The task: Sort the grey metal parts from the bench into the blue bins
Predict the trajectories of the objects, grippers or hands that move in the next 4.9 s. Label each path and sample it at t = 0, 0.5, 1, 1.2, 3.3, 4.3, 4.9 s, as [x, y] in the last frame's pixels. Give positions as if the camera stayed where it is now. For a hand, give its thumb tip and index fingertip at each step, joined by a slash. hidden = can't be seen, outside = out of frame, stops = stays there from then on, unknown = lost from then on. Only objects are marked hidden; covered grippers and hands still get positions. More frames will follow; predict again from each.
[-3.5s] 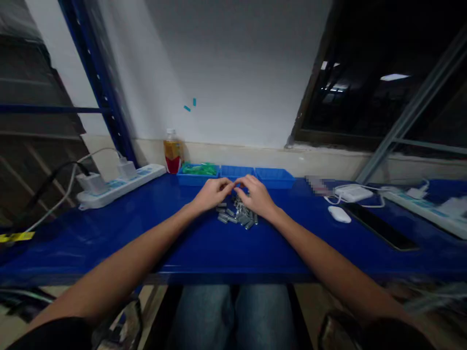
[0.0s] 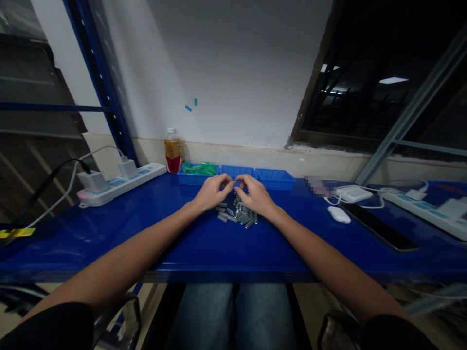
small silver metal part: hidden hidden [230, 194] [234, 185] [238, 187] stops
left hand: [234, 184]/[232, 187] [231, 193]/[238, 192] [231, 196]/[231, 195] [235, 190]/[232, 186] stops
right hand: [237, 188]/[235, 183] [263, 174]/[264, 177] [252, 181]/[253, 182] [238, 190]/[238, 188] unknown

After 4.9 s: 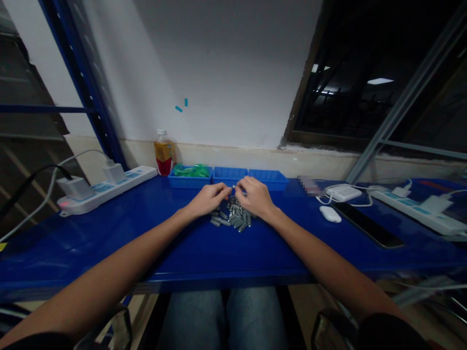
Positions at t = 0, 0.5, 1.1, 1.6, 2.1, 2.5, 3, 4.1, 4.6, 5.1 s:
small silver metal part: hidden hidden hidden hidden hidden [226, 196] [232, 187] hidden hidden hidden
left hand: [231, 192]/[230, 198] [226, 204]/[229, 202] [232, 195]/[224, 185] [231, 194]/[230, 193] [224, 204]/[227, 205] [221, 196]/[222, 197] [230, 193]/[231, 188] [228, 203]/[231, 202] [229, 204]/[231, 203] [230, 198]/[232, 197]
right hand: [239, 187]/[239, 189] [269, 178]/[269, 181] [234, 198]/[231, 193] [234, 195]/[234, 194] [264, 176]/[266, 178] [231, 199]/[233, 191] [237, 189]/[235, 191] unknown

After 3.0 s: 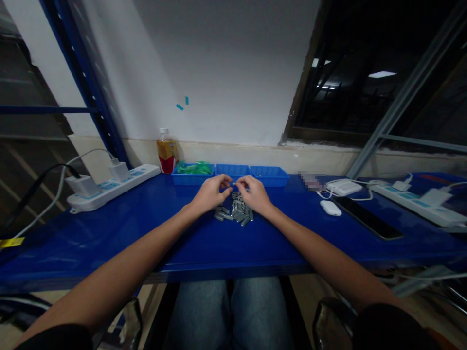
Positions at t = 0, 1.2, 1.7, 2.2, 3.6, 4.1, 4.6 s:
left hand: [232, 190]/[233, 184] [230, 199]/[233, 198] [231, 200]/[233, 200] [232, 194]/[234, 194] [233, 192]/[231, 193] [235, 185]/[235, 191] [236, 190]/[234, 192]

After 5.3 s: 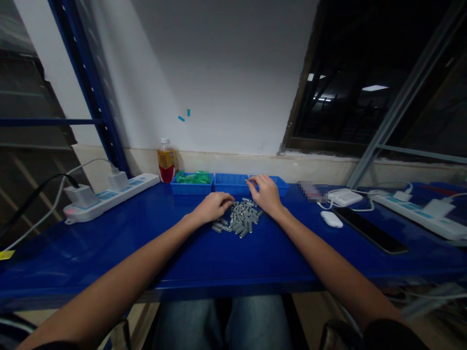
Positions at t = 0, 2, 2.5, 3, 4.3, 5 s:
small silver metal part: hidden [241, 194] [237, 192] [231, 190] hidden hidden
right hand: [249, 184]/[249, 184] [241, 195]/[242, 197] [238, 194]/[238, 195] [232, 190]/[230, 198] [260, 184]/[260, 186] [243, 193]/[243, 186]

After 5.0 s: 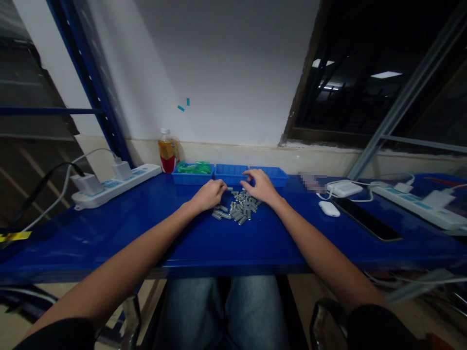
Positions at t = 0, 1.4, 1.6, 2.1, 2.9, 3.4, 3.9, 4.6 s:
grey metal cylinder: [229, 189] [230, 184] [236, 174] hidden hidden hidden hidden hidden
left hand: [226, 187]/[225, 192] [229, 183]/[229, 189] [231, 191]/[231, 191] [229, 199]/[232, 199] [230, 180]/[227, 175] [231, 181]/[229, 179] [226, 175]/[225, 178] [230, 198]/[233, 201]
right hand: [242, 183]/[243, 176] [233, 185]/[233, 186] [238, 175]/[238, 176] [236, 181]/[233, 180] [231, 177]/[230, 180] [232, 176]/[230, 176] [231, 178]/[227, 174] [241, 168]/[244, 169]

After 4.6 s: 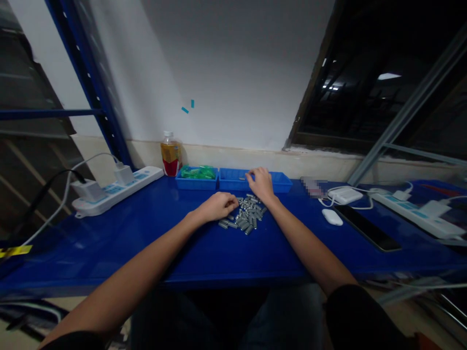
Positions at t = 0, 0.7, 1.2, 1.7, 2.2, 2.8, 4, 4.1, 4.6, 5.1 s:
small silver metal part: hidden hidden [235, 203] [234, 198] [236, 190] [240, 185] hidden hidden hidden hidden
grey metal cylinder: hidden hidden hidden hidden hidden hidden [236, 189] [237, 189] [239, 187] [251, 180]
left hand: [237, 207]/[238, 209] [249, 348]/outside unknown
right hand: [247, 175]/[249, 176] [238, 217]/[236, 215] [238, 203]/[239, 206] [237, 194]/[239, 200] [239, 186]/[237, 191] [244, 184]/[243, 188] [239, 194]/[238, 193] [240, 191]/[239, 193] [242, 190]/[240, 188] [254, 183]/[253, 182]

